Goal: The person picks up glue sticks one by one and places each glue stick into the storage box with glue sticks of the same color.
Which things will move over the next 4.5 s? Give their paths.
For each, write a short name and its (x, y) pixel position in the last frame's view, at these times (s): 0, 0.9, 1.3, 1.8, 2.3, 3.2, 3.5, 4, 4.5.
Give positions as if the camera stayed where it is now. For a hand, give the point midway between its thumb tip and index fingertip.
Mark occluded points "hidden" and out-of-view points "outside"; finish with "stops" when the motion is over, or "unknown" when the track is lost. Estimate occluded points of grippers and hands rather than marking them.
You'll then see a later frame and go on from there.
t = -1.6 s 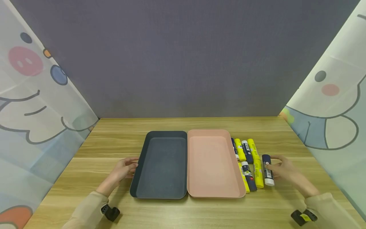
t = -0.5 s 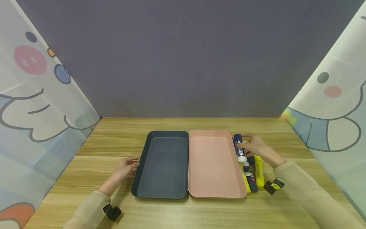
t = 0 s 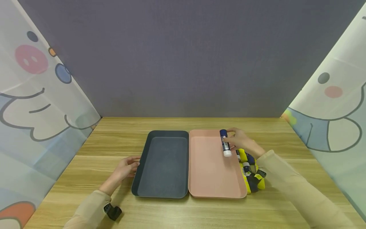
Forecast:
dark blue glue stick: (225, 143) (200, 139) (191, 140) (180, 140) (176, 143) stops
right hand: (226, 136) (200, 133) (190, 134) (178, 136) (175, 139) (174, 142) (174, 143) (174, 141) (175, 137)

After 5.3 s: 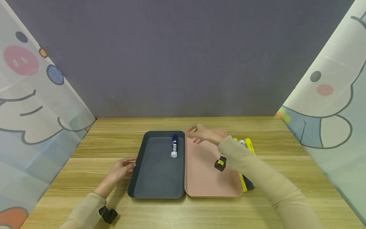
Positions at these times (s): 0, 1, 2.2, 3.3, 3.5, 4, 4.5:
right hand: (187, 135) (221, 135) (249, 137) (254, 143) stops

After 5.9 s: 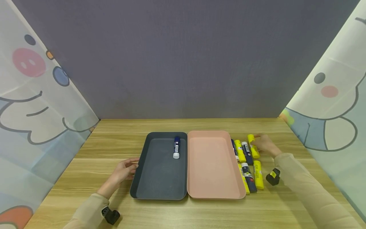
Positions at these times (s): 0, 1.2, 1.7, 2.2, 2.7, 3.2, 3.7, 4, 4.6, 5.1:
yellow glue stick: (253, 146) (239, 138) (227, 138) (215, 139) (209, 142) (204, 145) (201, 146) stops
right hand: (256, 141) (240, 132) (228, 132) (216, 135) (208, 138) (203, 139) (201, 141) stops

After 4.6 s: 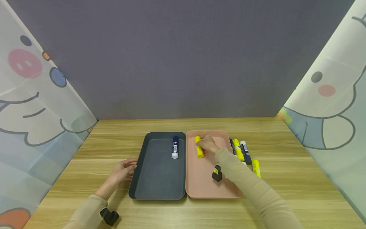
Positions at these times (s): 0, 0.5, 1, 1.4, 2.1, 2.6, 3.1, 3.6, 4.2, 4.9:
yellow glue stick: (199, 147) (198, 147) (190, 148) stops
right hand: (198, 143) (199, 143) (201, 143) (204, 143) (214, 141) (225, 140) (233, 138) (240, 137) (245, 141) (248, 144)

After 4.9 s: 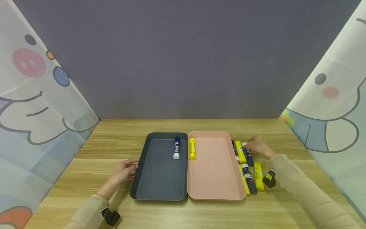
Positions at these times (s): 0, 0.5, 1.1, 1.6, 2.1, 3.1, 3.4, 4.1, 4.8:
dark blue glue stick: (248, 154) (248, 154) (247, 154) (247, 155) (248, 152) (239, 144) (233, 143) (218, 141) (204, 141)
right hand: (250, 145) (250, 147) (247, 148) (247, 151) (248, 146) (239, 136) (234, 134) (217, 132) (201, 132)

